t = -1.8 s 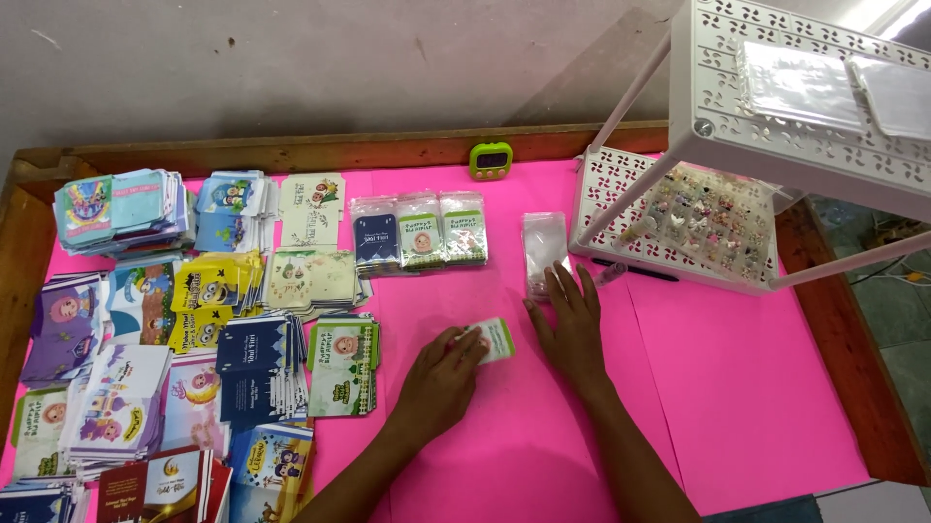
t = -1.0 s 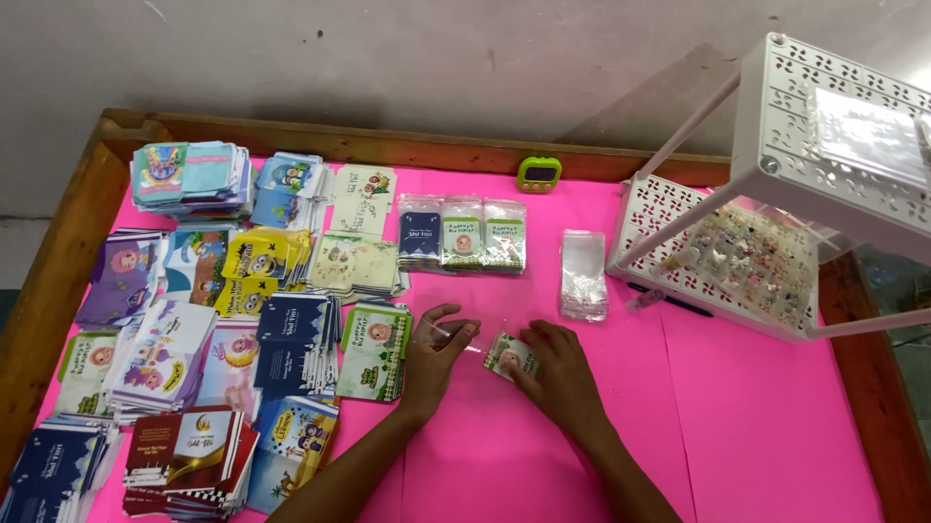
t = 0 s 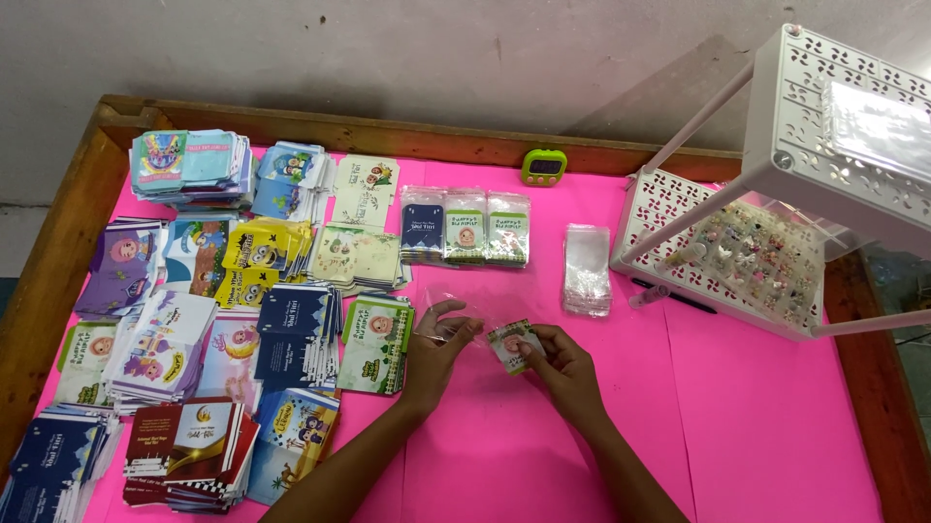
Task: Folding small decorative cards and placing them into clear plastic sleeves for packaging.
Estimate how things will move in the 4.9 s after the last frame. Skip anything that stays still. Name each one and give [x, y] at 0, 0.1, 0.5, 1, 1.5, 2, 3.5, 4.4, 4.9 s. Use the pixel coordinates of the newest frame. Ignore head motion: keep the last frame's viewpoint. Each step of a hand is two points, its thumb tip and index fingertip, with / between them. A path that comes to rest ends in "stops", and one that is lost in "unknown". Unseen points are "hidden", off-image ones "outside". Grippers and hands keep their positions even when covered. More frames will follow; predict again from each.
green and white cartoon card: [515, 346] [518, 342] [508, 352] [502, 337] [494, 338] [501, 332] [505, 326] stops
clear plastic sleeve: [470, 314] [470, 318] [472, 329] [485, 325] [483, 332] [494, 326] [506, 330] stops
left hand: [477, 320]/[465, 305] [477, 322]/[464, 306] [485, 327]/[473, 306] [481, 331]/[473, 305] [497, 347]/[484, 317] [484, 333]/[482, 334] [487, 340]/[491, 339] [487, 341]/[493, 333] [491, 344]/[494, 341]

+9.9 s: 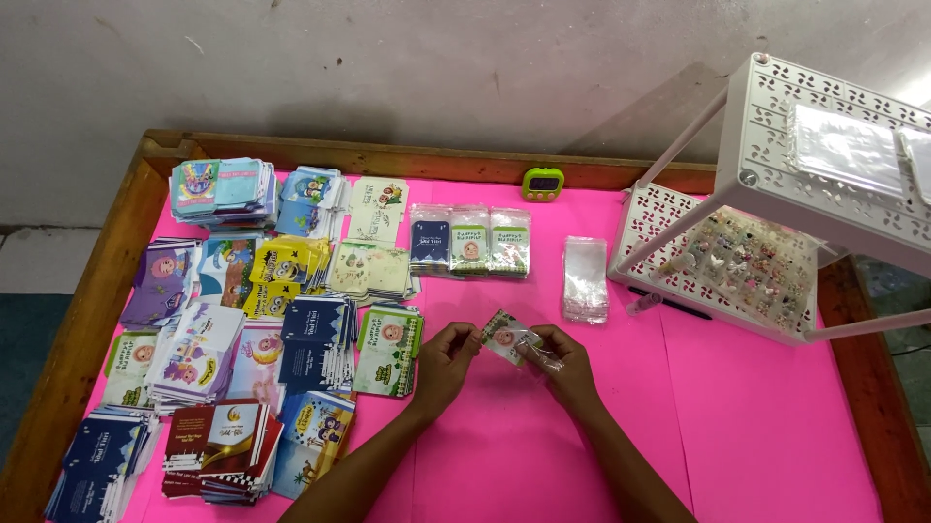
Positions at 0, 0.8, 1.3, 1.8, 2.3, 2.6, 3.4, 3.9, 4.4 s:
clear plastic sleeve: [516, 341] [518, 343] [515, 345] [504, 339] [503, 328] [509, 326] [520, 336] [523, 340] [502, 316]
left hand: [476, 332]/[482, 336] [484, 337]/[483, 332] [481, 340]/[480, 326] [472, 335]/[477, 333] [511, 360]/[504, 341] [492, 346]/[492, 344] [498, 354]/[497, 349] [501, 357]/[500, 352] [490, 340]/[488, 337]
right hand: [514, 351]/[519, 336] [515, 354]/[521, 340] [511, 358]/[520, 343] [531, 342]/[529, 334] [520, 350]/[517, 344] [526, 346]/[525, 343] [525, 340]/[527, 344] [535, 335]/[533, 336] [519, 349]/[516, 345]

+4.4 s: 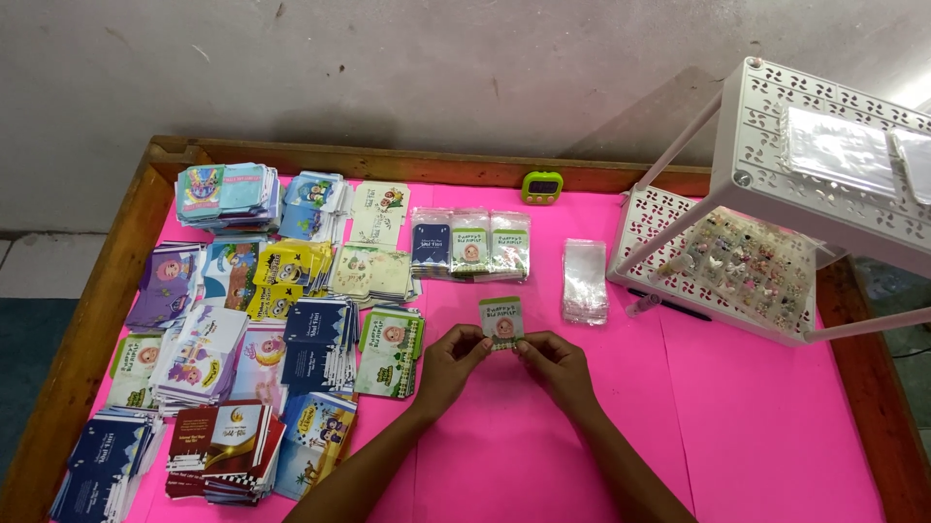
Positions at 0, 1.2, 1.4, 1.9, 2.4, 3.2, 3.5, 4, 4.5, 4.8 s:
green and white cartoon card: [502, 323] [516, 353] [515, 355] [519, 341] [512, 338] stops
clear plastic sleeve: [502, 317] [520, 347] [520, 347] [524, 336] stops
left hand: [490, 340]/[488, 337] [495, 353]/[497, 355] [495, 354]/[497, 354] [504, 358]/[496, 339] [499, 348]/[494, 343] [498, 354]/[492, 333] [503, 351]/[497, 338] [501, 348]/[498, 336] [489, 342]/[490, 341] [489, 340]/[492, 336]
right hand: [519, 349]/[515, 345] [537, 339]/[544, 312] [532, 341]/[529, 326] [535, 333]/[541, 323] stops

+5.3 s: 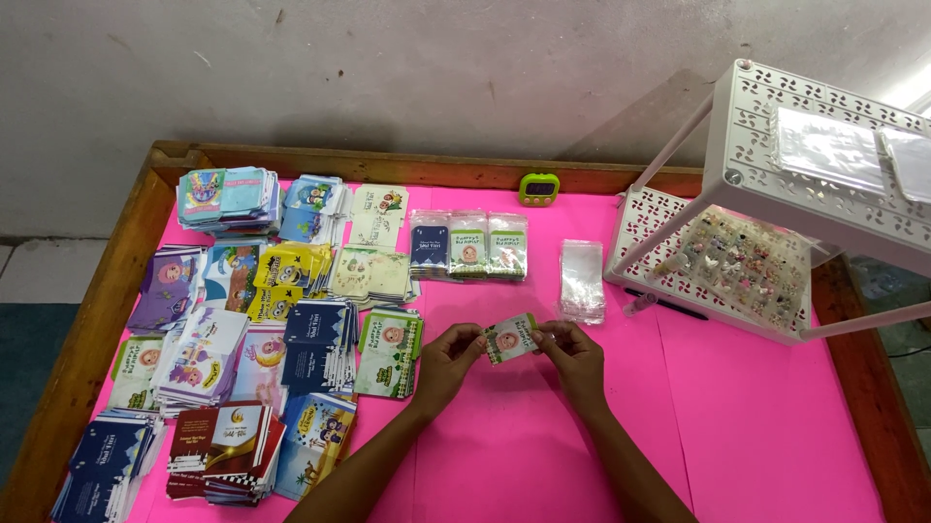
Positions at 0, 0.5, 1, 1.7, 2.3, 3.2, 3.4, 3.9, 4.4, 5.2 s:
green and white cartoon card: [511, 338] [510, 341] [511, 341] [512, 327] [527, 347] [534, 360] [535, 363] [514, 329] [507, 326] [505, 322]
clear plastic sleeve: [516, 336] [516, 338] [516, 338] [513, 320] [530, 341] [535, 356] [537, 359] [514, 322] [506, 321] [504, 317]
left hand: [483, 338]/[485, 330] [483, 335]/[485, 331] [483, 336]/[486, 333] [488, 348]/[488, 344] [499, 361]/[498, 359] [504, 373]/[504, 381] [506, 377]/[507, 382] [492, 349]/[496, 358] [500, 350]/[496, 348] [500, 347]/[496, 345]
right hand: [532, 336]/[539, 328] [527, 336]/[534, 321] [531, 337]/[536, 319] [522, 343]/[520, 343] [501, 361]/[513, 368] [507, 350]/[512, 349] [519, 345]/[522, 338] [512, 349]/[513, 334] [506, 353]/[508, 344] [527, 347]/[530, 325]

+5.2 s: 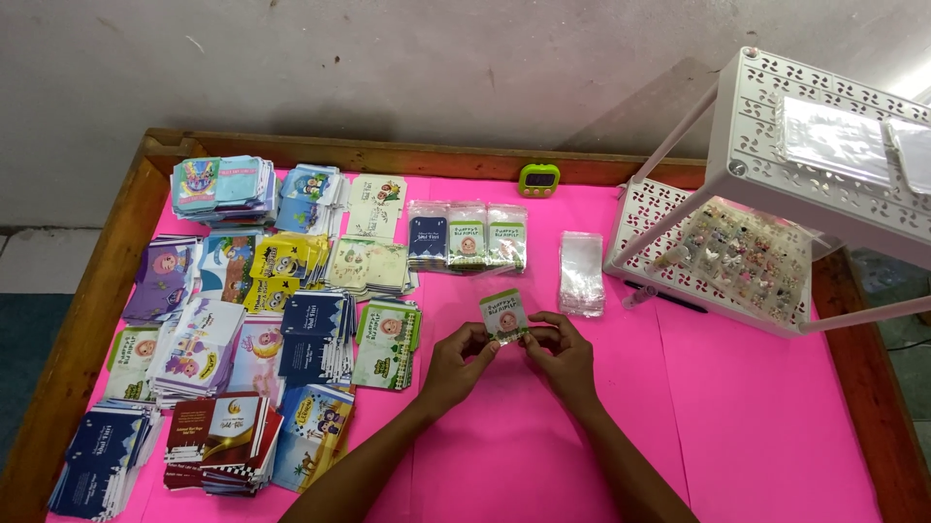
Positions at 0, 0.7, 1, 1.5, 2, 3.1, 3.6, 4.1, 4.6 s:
green and white cartoon card: [505, 315] [518, 332] [499, 365] [491, 365] [482, 354] [520, 351] [504, 323] [501, 322] [497, 317]
clear plastic sleeve: [503, 311] [517, 321] [497, 361] [490, 362] [479, 351] [521, 348] [505, 316] [502, 313] [497, 311]
left hand: [499, 340]/[495, 338] [508, 356]/[501, 351] [501, 338]/[493, 326] [488, 334]/[488, 339] [469, 322]/[471, 327] [491, 352]/[497, 343] [481, 339]/[484, 330] stops
right hand: [526, 341]/[530, 319] [529, 326]/[521, 321] [504, 351]/[499, 344] [500, 352]/[495, 353] [513, 347]/[506, 339] [496, 346]/[501, 341] [504, 338]/[507, 328] [499, 345]/[506, 335] [514, 342]/[520, 325]

